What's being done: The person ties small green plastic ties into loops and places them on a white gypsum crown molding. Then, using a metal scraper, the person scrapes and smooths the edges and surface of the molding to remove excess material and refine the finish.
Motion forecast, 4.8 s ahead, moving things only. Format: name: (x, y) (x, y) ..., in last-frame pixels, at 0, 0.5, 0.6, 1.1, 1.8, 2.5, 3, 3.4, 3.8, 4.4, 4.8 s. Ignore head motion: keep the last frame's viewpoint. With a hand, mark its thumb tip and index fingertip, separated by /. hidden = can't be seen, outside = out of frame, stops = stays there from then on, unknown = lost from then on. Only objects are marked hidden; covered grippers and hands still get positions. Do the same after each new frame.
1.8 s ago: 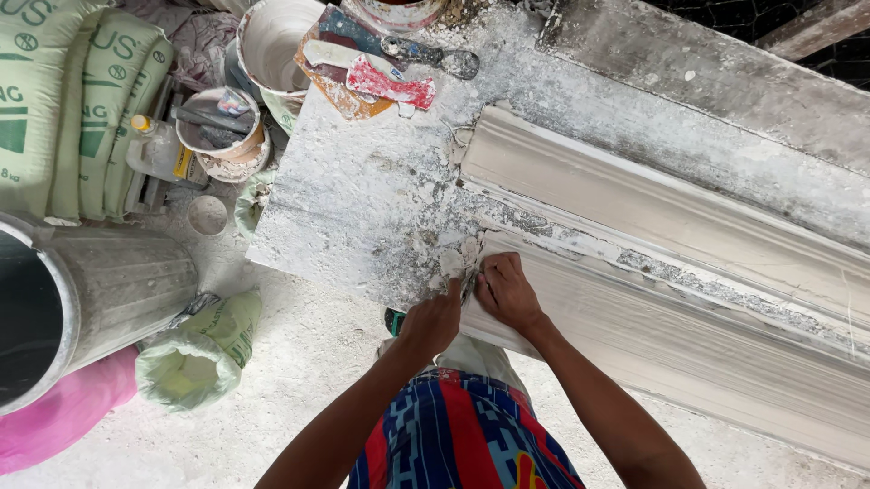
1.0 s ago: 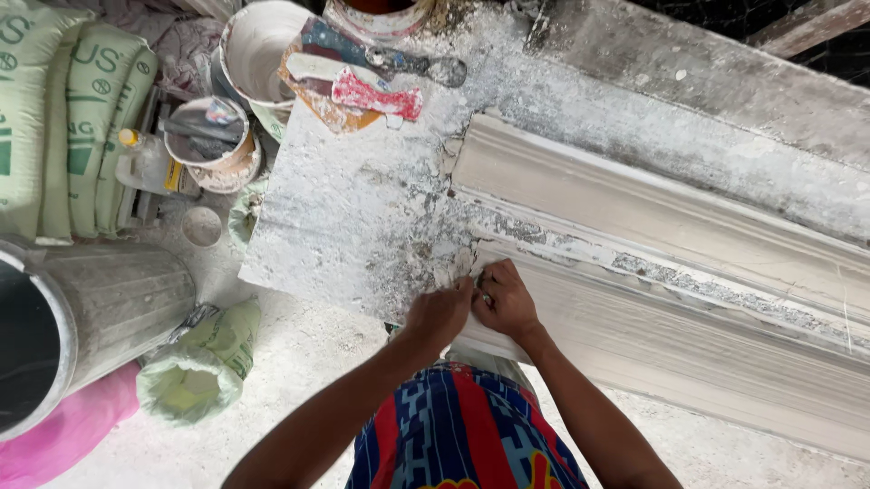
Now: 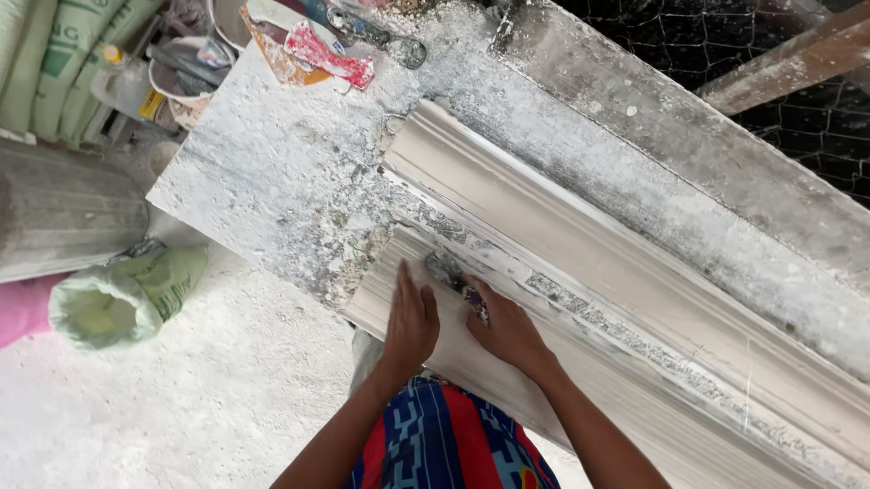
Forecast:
metal scraper with dark handle: (457, 281) (449, 274) (430, 262) (481, 286) (392, 241) (456, 276) (492, 295) (451, 265) (633, 372) (748, 443) (589, 340)
left hand: (435, 291)/(424, 269) (432, 277)/(432, 264) (415, 268)/(416, 256) (461, 292)/(459, 277) (377, 249)/(377, 227) (422, 262)/(445, 261) (466, 268)/(484, 276) (441, 251)/(462, 258) (616, 360)/(620, 352) (723, 429)/(720, 417) (566, 330)/(586, 323)
right hand: (466, 317)/(468, 279) (464, 295)/(452, 265) (447, 284)/(436, 257) (486, 302)/(472, 274) (404, 263)/(396, 234) (562, 408)/(628, 432) (552, 400)/(615, 427) (546, 394)/(609, 445) (555, 407)/(587, 423) (658, 448)/(701, 476) (663, 451)/(702, 472)

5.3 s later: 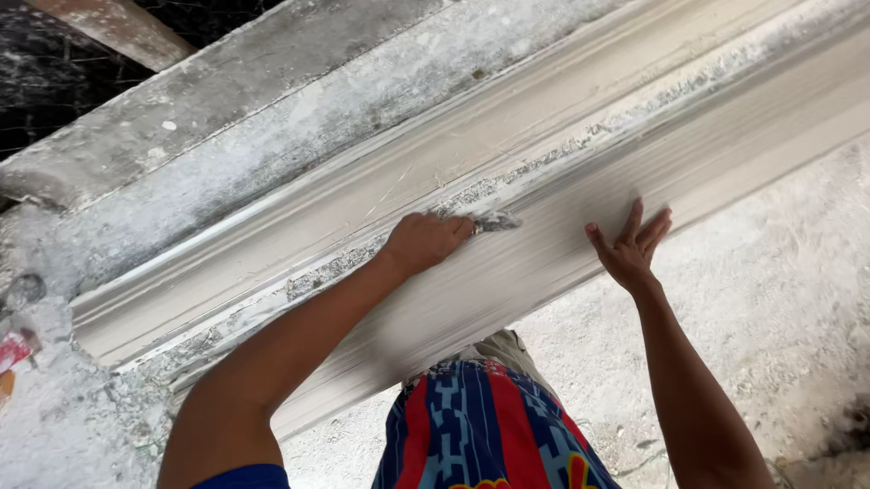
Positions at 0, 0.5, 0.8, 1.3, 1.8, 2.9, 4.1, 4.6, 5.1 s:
metal scraper with dark handle: (483, 224) (436, 246) (537, 186) (657, 115) (813, 42) (865, 17) outside outside outside
left hand: (442, 240)/(459, 225) (398, 256)/(425, 242) (506, 200)/(517, 186) (631, 126)/(631, 116) (776, 57)/(784, 49) (835, 26)/(852, 12) outside outside outside
right hand: (588, 230)/(643, 200) (584, 237)/(634, 206) (615, 237)/(656, 200) (719, 174)/(755, 142) (838, 135)/(860, 108) outside outside outside outside

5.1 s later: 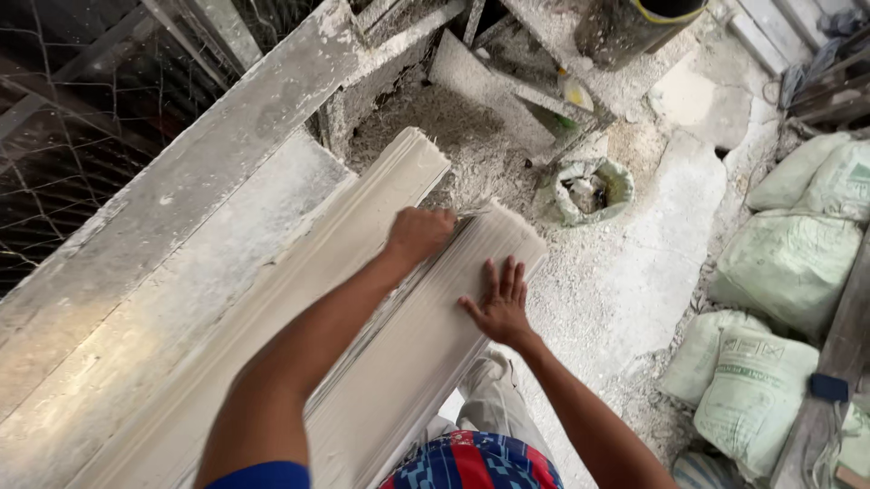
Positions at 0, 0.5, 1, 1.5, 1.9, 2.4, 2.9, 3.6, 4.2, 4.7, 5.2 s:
metal scraper with dark handle: (461, 216) (476, 216) (492, 208) (553, 265) (536, 247) (549, 241) (547, 235) (525, 220) (523, 215) (506, 221) (481, 218)
left hand: (439, 228)/(436, 228) (449, 230)/(447, 226) (494, 220)/(483, 213) (477, 279)/(468, 265) (439, 264)/(419, 252) stops
right hand: (460, 304)/(489, 260) (497, 274)/(509, 232) (506, 256)/(523, 221) (575, 281)/(560, 267) (558, 252)/(548, 248) (564, 248)/(552, 245) (547, 237)/(537, 235) (537, 224)/(529, 227) (530, 224)/(523, 224) (518, 222)/(510, 218) (501, 225)/(505, 223)

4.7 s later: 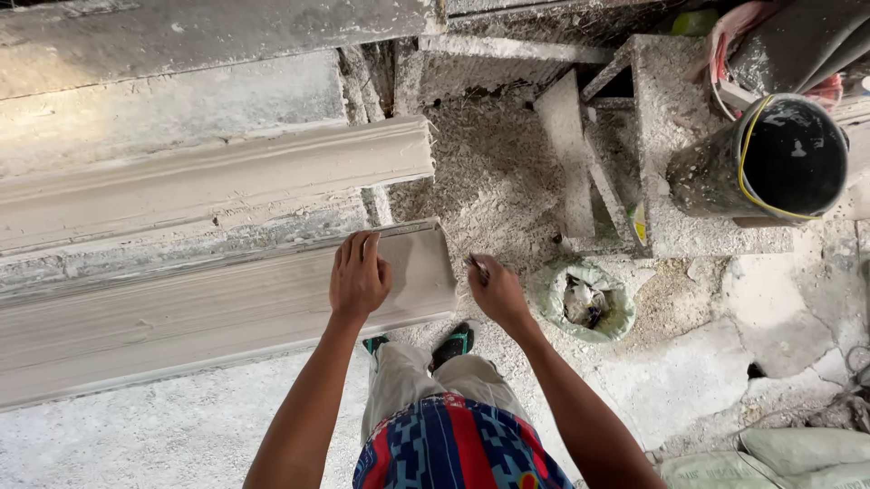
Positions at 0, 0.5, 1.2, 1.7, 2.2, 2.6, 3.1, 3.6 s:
metal scraper with dark handle: (476, 264) (453, 243) (523, 238) (482, 334) (508, 348) (518, 342) (484, 317) (515, 332)
right hand: (483, 272)/(483, 265) (464, 263)/(472, 264) (535, 262)/(528, 255) (492, 352)/(493, 342) (500, 353)/(503, 340) (504, 344)/(505, 334) (498, 331)/(498, 322) (512, 341)/(514, 329)

